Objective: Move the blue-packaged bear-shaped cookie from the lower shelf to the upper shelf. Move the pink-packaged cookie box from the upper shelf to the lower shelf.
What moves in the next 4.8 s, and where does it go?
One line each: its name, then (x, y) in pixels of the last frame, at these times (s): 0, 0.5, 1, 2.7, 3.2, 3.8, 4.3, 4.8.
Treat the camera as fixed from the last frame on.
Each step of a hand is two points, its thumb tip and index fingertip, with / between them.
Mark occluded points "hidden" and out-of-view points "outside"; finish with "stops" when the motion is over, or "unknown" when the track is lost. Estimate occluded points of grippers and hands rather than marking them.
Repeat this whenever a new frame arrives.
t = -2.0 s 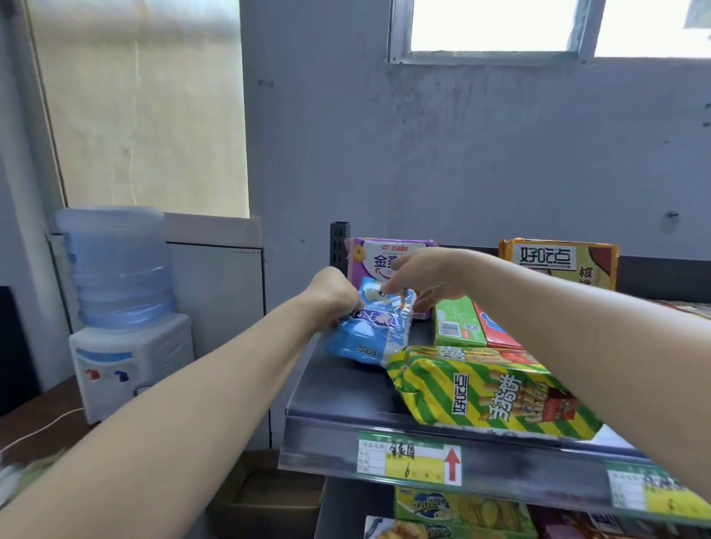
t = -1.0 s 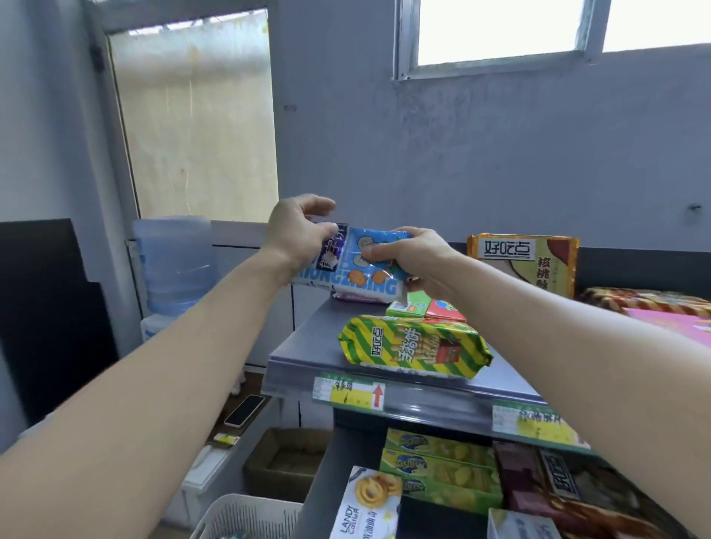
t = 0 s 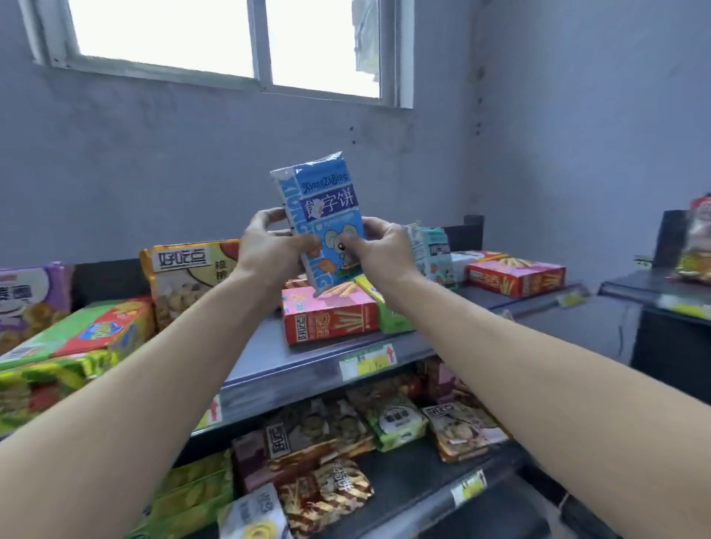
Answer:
blue bear cookie packet: (324, 222) (467, 235) (459, 262) (455, 268) stops
pink egg roll box: (328, 311) (328, 311) (328, 311) (329, 312) (310, 301) (283, 286) (337, 297) (381, 399)
left hand: (320, 241)/(295, 212) (464, 243)/(447, 226) (458, 270)/(446, 258) (298, 308)/(285, 317) unknown
right hand: (341, 237)/(338, 228) (474, 239)/(472, 232) (466, 266)/(461, 263) (353, 280)/(356, 283) unknown

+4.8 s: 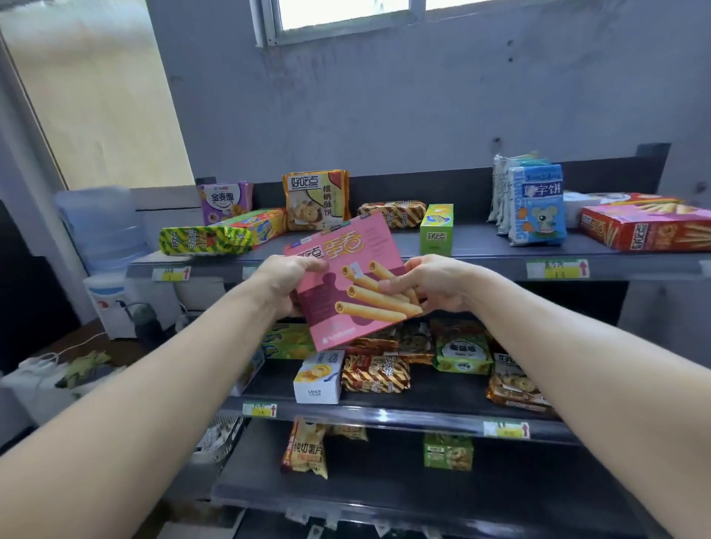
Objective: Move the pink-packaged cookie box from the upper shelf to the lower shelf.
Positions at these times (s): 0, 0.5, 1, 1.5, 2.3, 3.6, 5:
pink egg roll box: (352, 282) (486, 374) (586, 351) (583, 328) (597, 331) (571, 334) (567, 337)
left hand: (329, 267)/(326, 268) (443, 360)/(454, 341) (543, 339)/(537, 319) (554, 324)/(546, 317) (564, 331)/(558, 322) (555, 375)/(529, 345) (494, 353)/(488, 347)
right hand: (377, 292)/(385, 280) (514, 407)/(527, 379) (620, 386)/(624, 360) (604, 344)/(607, 332) (614, 351)/(611, 339) (593, 354)/(592, 337) (554, 343)/(558, 354)

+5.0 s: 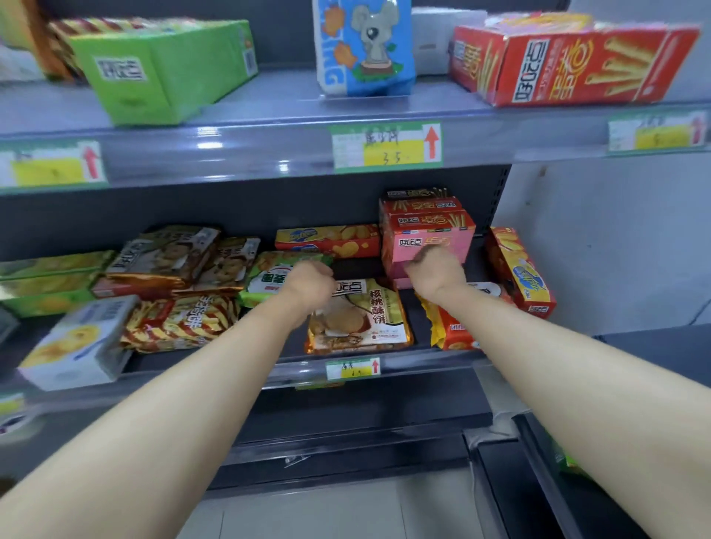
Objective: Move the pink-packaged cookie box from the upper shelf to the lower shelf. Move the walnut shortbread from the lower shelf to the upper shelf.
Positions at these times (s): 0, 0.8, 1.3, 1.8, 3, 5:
walnut shortbread packet: (358, 315) (358, 315) (360, 316) (301, 334) outside outside
left hand: (330, 282)/(328, 272) (320, 320)/(322, 316) (313, 320)/(313, 311) (194, 402)/(194, 386) unknown
right hand: (409, 260)/(414, 272) (394, 306)/(386, 313) (404, 312)/(407, 302) (355, 343)/(369, 336) outside outside

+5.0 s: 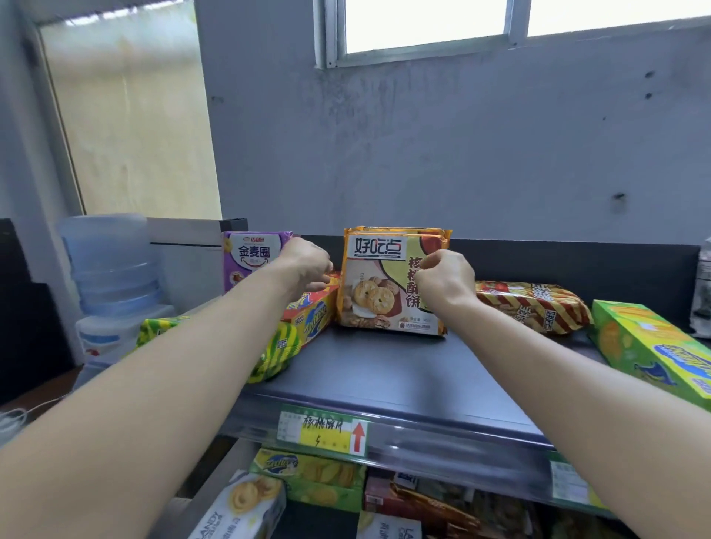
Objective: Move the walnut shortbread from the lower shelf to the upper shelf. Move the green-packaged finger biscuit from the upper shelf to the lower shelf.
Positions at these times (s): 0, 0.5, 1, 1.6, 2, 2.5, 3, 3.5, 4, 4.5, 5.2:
green and yellow striped finger biscuit packet: (267, 350) (267, 350) (282, 333) (280, 310) (477, 289) outside outside outside outside outside outside
left hand: (325, 267)/(335, 263) (223, 281)/(233, 280) (172, 310)/(155, 330) (144, 317)/(131, 299) (445, 271)/(439, 243) unknown
right hand: (428, 271)/(420, 264) (287, 296)/(293, 303) (251, 326)/(255, 329) (220, 347)/(257, 328) (501, 379)/(523, 321) unknown

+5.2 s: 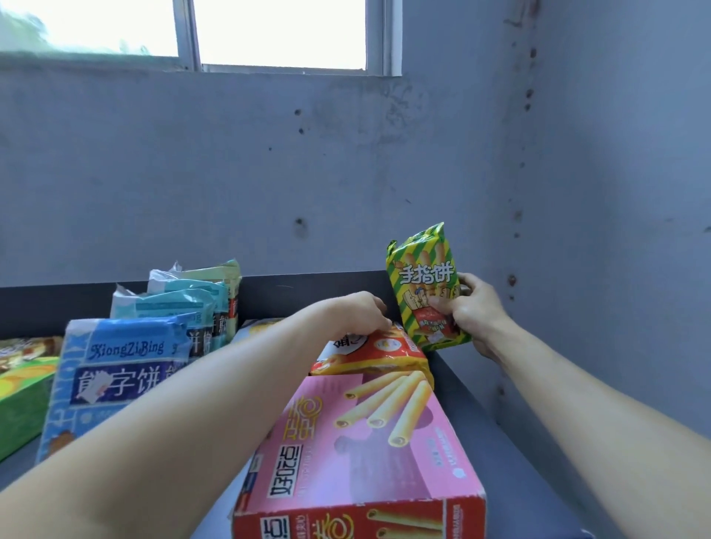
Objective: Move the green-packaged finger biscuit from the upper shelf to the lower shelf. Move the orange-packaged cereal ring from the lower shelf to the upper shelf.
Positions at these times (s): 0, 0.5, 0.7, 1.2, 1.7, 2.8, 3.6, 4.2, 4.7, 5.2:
green and yellow striped finger biscuit packet: (428, 289) (426, 276) (422, 277) (429, 274) (426, 259) (371, 293) (351, 285) stops
orange cereal ring packet: (369, 351) (366, 353) (365, 354) (367, 344) (360, 303) (307, 379) (302, 382) (293, 376) (207, 379) outside
left hand: (393, 321)/(387, 308) (386, 326)/(391, 325) (384, 326)/(389, 326) (381, 305)/(379, 308) (357, 226)/(362, 232) (332, 305)/(341, 309) (310, 289)/(313, 286) (239, 314)/(231, 319) (200, 353)/(223, 346) outside
right hand: (425, 299)/(436, 276) (428, 285)/(441, 261) (424, 286)/(436, 262) (428, 285)/(444, 259) (419, 272)/(436, 253) (369, 313)/(374, 295) (314, 319)/(336, 337) (386, 306)/(397, 306) (426, 354)/(411, 320) outside

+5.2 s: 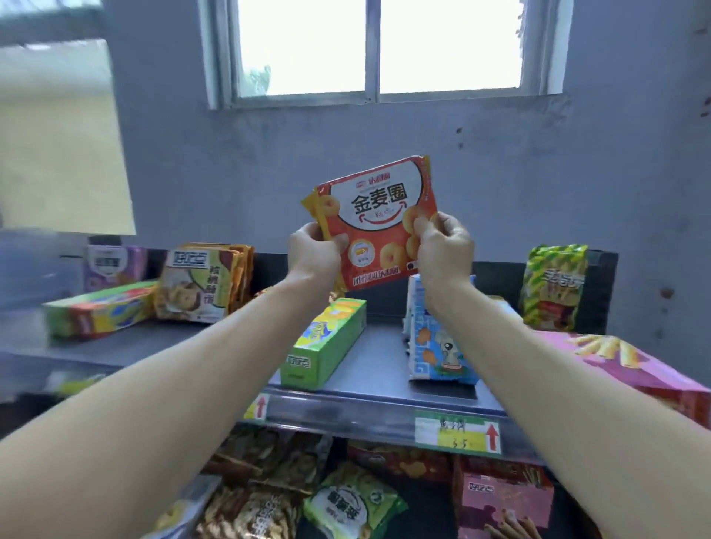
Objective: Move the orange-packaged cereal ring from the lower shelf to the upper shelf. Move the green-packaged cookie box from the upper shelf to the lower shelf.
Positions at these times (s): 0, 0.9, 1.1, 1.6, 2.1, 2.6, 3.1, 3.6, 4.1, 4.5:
orange cereal ring packet: (375, 224) (20, 258) outside (1, 246) (74, 278) (87, 281) (70, 280) (62, 277) stops
long green cookie box: (89, 306) (89, 306) (89, 306) (89, 306) (89, 306) (89, 306) (89, 306) (88, 306) (79, 303) (15, 306)
left hand: (344, 229)/(345, 225) outside outside outside (55, 280)/(56, 270) (65, 277)/(72, 270) (52, 262)/(46, 256) (74, 309)/(75, 303) (68, 304)/(54, 306) outside
right hand: (417, 215)/(413, 211) (67, 255)/(49, 263) (40, 251)/(28, 255) (37, 247)/(25, 255) (83, 278)/(76, 280) (92, 280)/(102, 281) (94, 262)/(111, 262) (92, 279)/(105, 280) (86, 289)/(93, 288) (62, 293)/(60, 290)

